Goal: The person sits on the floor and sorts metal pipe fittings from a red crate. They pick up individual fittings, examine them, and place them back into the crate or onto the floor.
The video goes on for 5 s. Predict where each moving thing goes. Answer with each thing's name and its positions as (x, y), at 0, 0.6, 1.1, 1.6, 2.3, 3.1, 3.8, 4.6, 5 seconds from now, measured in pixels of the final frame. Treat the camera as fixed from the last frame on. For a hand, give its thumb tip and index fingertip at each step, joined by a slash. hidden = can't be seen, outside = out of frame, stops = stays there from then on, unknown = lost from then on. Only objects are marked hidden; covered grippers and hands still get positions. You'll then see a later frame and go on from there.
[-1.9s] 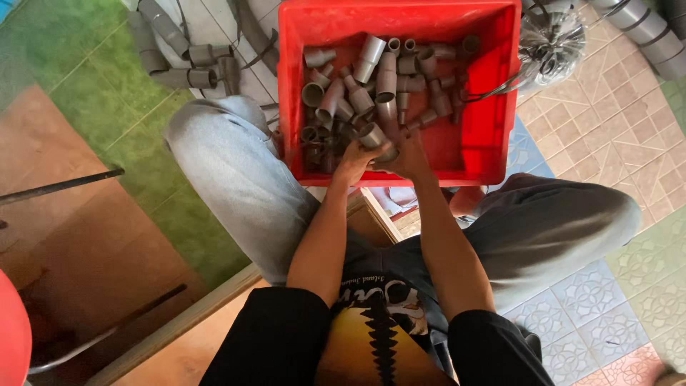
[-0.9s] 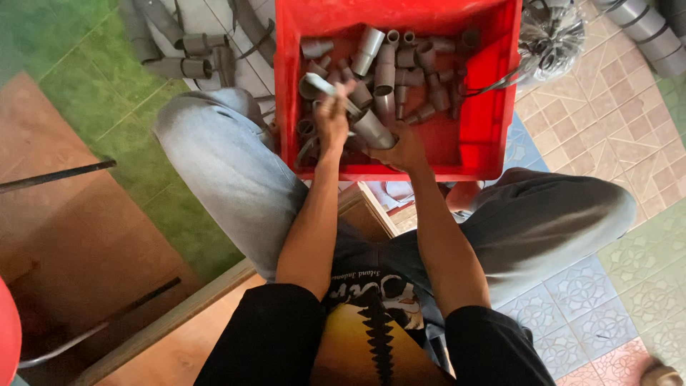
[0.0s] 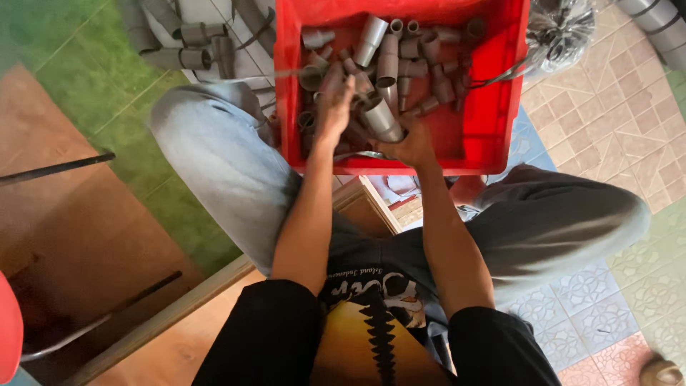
gray pipe reducer fitting: (382, 119) (380, 117) (378, 119) (377, 131) (399, 108) (388, 118) (384, 126) (395, 125) (397, 122)
long gray plastic strap: (316, 72) (322, 69) (354, 74) (326, 64) (341, 68) (372, 54) (372, 63) (343, 78) (372, 92)
left hand: (356, 69)/(354, 54) (366, 81)/(370, 95) (373, 81)/(375, 93) (301, 38)/(339, 31) (369, 69)/(389, 74) (385, 75)/(390, 80) (368, 42)/(359, 32) (369, 85)/(365, 92) (372, 109)/(364, 91)
right hand: (368, 147)/(390, 129) (363, 142)/(381, 121) (359, 142)/(381, 118) (367, 158)/(383, 144) (383, 126)/(385, 127) (362, 139)/(375, 125) (373, 152)/(384, 145) (374, 157)/(397, 134) (375, 152)/(396, 134)

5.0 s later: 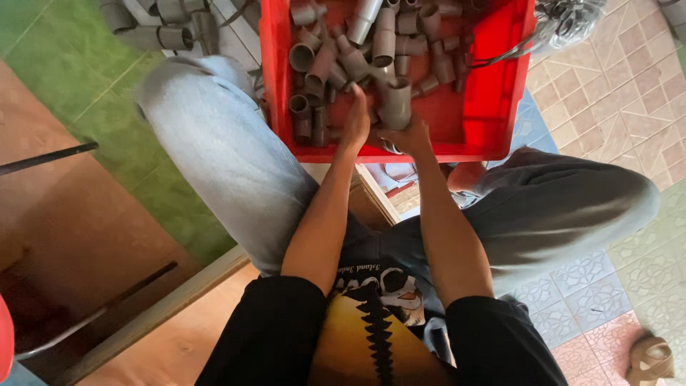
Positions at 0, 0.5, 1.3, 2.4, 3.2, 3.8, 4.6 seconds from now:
gray pipe reducer fitting: (394, 104) (416, 100) (439, 79) (435, 79) (375, 70) (378, 123) (393, 109)
long gray plastic strap: (368, 71) (395, 43) (452, 18) (446, 22) (341, 39) (333, 76) (355, 103)
left hand: (368, 90)/(359, 70) (387, 108)/(359, 109) (416, 140)/(408, 107) (410, 153)/(387, 125) (350, 70)/(361, 88) (328, 78)/(344, 91) (350, 78)/(362, 93)
right hand: (372, 137)/(394, 117) (377, 107)/(388, 109) (417, 71)/(415, 85) (399, 85)/(402, 88) (363, 104)/(372, 85) (378, 152)/(386, 115) (395, 112)/(399, 113)

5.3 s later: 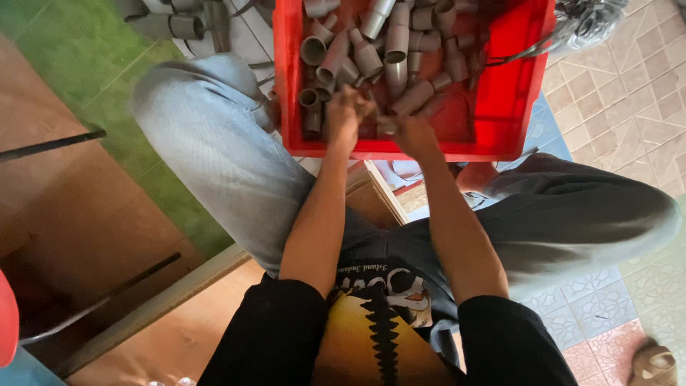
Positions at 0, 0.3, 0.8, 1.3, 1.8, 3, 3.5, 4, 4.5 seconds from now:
gray pipe reducer fitting: (396, 77) (396, 77) (396, 77) (396, 77) (396, 77) (399, 60) (397, 92) (380, 100) (348, 103)
long gray plastic strap: (370, 109) (368, 115) (373, 114) (381, 116) (378, 111) (425, 44) (439, 79) (400, 112) (381, 112)
left hand: (349, 75)/(363, 89) (364, 78)/(373, 91) (384, 87)/(388, 100) (374, 78)/(382, 91) (364, 73)/(375, 85) (402, 68)/(388, 62) (392, 59)/(383, 80) (406, 93)/(381, 95) (359, 82)/(336, 97)
right hand: (390, 135)/(389, 127) (360, 147)/(366, 119) (367, 130)/(362, 125) (379, 129)/(375, 122) (393, 130)/(393, 127) (411, 49)/(407, 69) (430, 84)/(424, 82) (397, 123)/(400, 120) (376, 126)/(373, 120)

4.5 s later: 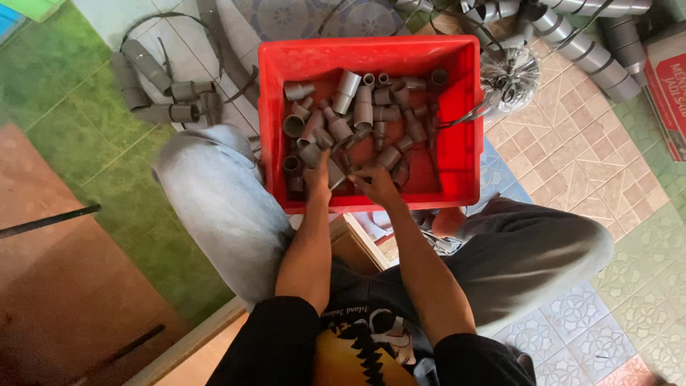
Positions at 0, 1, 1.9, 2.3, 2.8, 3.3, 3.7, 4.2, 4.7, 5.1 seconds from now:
gray pipe reducer fitting: (324, 166) (315, 164) (372, 174) (377, 174) (387, 170) (377, 168) (380, 173) hidden hidden hidden
long gray plastic strap: (352, 172) (357, 175) (322, 147) (321, 145) (312, 137) (314, 135) (324, 123) (366, 158) (346, 158) (357, 167)
left hand: (331, 149)/(313, 162) (309, 139)/(313, 157) (282, 118)/(290, 109) (284, 119)/(285, 111) (276, 117)/(280, 112) (304, 118)/(329, 125) (332, 114)/(351, 131) (367, 129)/(381, 153) (332, 137)/(349, 147) (343, 139)/(362, 152)
right hand: (349, 184)/(346, 179) (371, 177)/(376, 175) (358, 199)/(378, 182) (362, 196)/(380, 182) (371, 192)/(391, 181) (363, 194)/(380, 174) (365, 190)/(384, 163) (352, 177)/(356, 172) (362, 162)/(360, 173) (369, 156)/(362, 164)

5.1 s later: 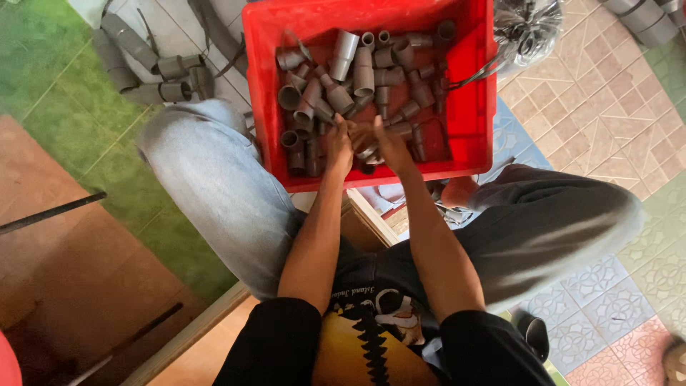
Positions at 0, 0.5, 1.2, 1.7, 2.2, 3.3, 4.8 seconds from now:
gray pipe reducer fitting: (363, 72) (363, 72) (363, 72) (363, 72) (363, 72) (366, 64) (318, 115)
long gray plastic strap: (359, 137) (362, 128) (359, 134) (366, 134) (368, 117) hidden (363, 131)
left hand: (341, 107)/(364, 121) (324, 100)/(349, 105) (352, 107)/(374, 119) (353, 105)/(368, 117) (364, 83)/(370, 106) (383, 56)/(363, 70) (333, 105)/(327, 112)
right hand: (371, 124)/(364, 134) (371, 136)/(378, 145) (351, 144)/(350, 141) (359, 149)/(358, 155) (366, 116)/(365, 128) (379, 63)/(371, 60) (377, 139)/(379, 144)

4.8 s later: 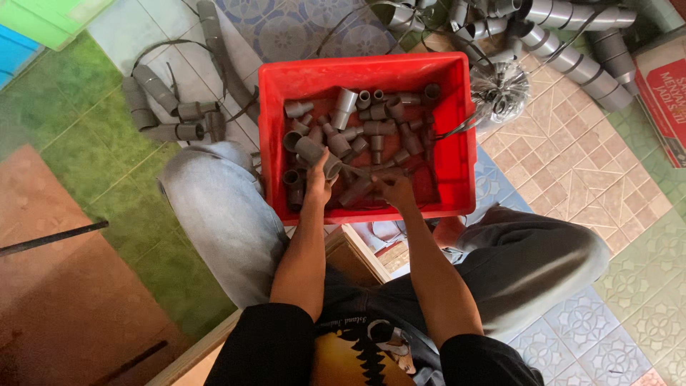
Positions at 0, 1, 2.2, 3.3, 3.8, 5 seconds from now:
gray pipe reducer fitting: (317, 157) (357, 179) (364, 176) (379, 180) (373, 173) (388, 190)
long gray plastic strap: (357, 172) (337, 164) (326, 135) (320, 134) (345, 144) (375, 167)
left hand: (331, 148)/(326, 155) (332, 150)/(338, 150) (315, 131)/(320, 127) (317, 123)/(334, 128) (365, 155)/(358, 158) (367, 140)/(377, 153)
right hand: (369, 179)/(371, 184) (348, 202)/(362, 177) (357, 207)/(371, 190) (366, 203)/(381, 174) (361, 195)/(378, 180) (406, 164)/(405, 164)

